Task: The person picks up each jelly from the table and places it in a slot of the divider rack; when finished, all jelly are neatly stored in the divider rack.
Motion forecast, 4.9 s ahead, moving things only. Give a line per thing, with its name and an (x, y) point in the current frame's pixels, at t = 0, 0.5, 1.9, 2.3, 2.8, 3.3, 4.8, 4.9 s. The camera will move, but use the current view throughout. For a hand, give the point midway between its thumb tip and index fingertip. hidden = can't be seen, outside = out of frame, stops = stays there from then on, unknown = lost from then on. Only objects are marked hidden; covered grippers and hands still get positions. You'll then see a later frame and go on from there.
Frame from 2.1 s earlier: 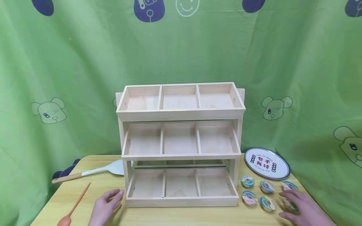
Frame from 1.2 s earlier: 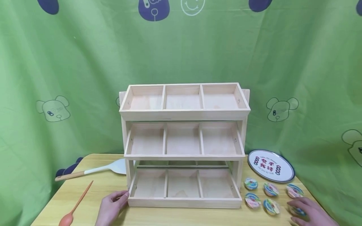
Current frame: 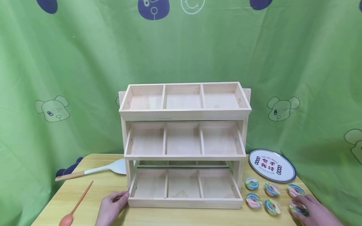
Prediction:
small colorful jelly cup: (298, 209) (295, 211) (258, 201) (248, 200) (236, 195) (228, 189) (193, 180) (191, 180)
right hand: (298, 209) (292, 207) (256, 198) (247, 199) (237, 194) (228, 187) (197, 179) (195, 179)

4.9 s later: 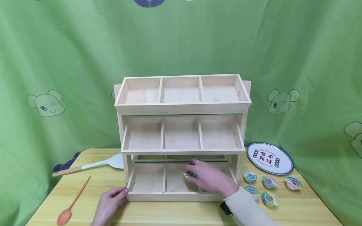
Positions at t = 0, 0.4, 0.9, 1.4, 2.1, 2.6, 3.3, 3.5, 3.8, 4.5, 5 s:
small colorful jelly cup: (189, 175) (176, 174) (163, 174) (150, 175) (140, 177) (140, 177) (143, 176) stops
right hand: (193, 173) (179, 173) (166, 173) (155, 175) (147, 178) (149, 178) (150, 176) (152, 177) (161, 179) (176, 182) (186, 183)

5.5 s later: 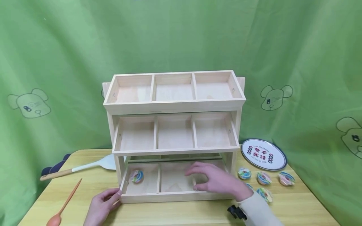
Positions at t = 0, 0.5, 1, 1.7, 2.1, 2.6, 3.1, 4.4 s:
right hand: (196, 180) (205, 179) (209, 178) (224, 181) (233, 182) (249, 183) (263, 191) (267, 192)

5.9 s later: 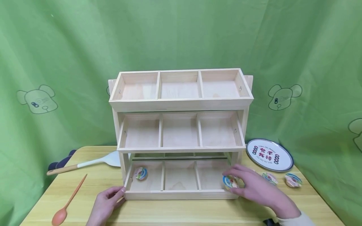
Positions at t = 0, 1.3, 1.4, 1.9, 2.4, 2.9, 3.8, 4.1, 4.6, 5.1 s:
small colorful jelly cup: (230, 182) (198, 178) (196, 178) (185, 177) (174, 175) (162, 175) (148, 179) (145, 180) (148, 182) (149, 183)
right hand: (233, 181) (201, 178) (199, 177) (188, 177) (177, 176) (167, 176) (154, 181) (152, 182) (153, 184) (155, 184)

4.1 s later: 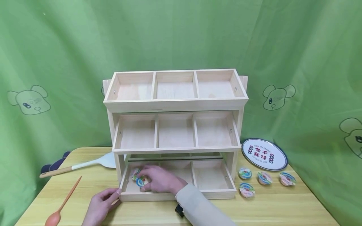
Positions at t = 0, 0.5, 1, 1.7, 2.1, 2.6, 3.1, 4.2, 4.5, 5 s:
right hand: (148, 183) (149, 185) (151, 185) (157, 180) (165, 179) (178, 181) (191, 183) (216, 185) (223, 186) (231, 187)

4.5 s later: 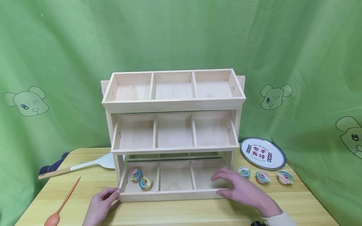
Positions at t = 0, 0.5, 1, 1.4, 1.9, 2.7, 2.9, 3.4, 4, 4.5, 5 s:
small colorful jelly cup: (245, 188) (245, 188) (245, 188) (245, 188) (245, 188) (247, 188) (247, 187) (241, 183) (225, 180) (212, 179) (204, 177)
right hand: (221, 185) (230, 186) (238, 185) (244, 186) (245, 187) (247, 186) (248, 184) (242, 181) (227, 177) (214, 177) (207, 175)

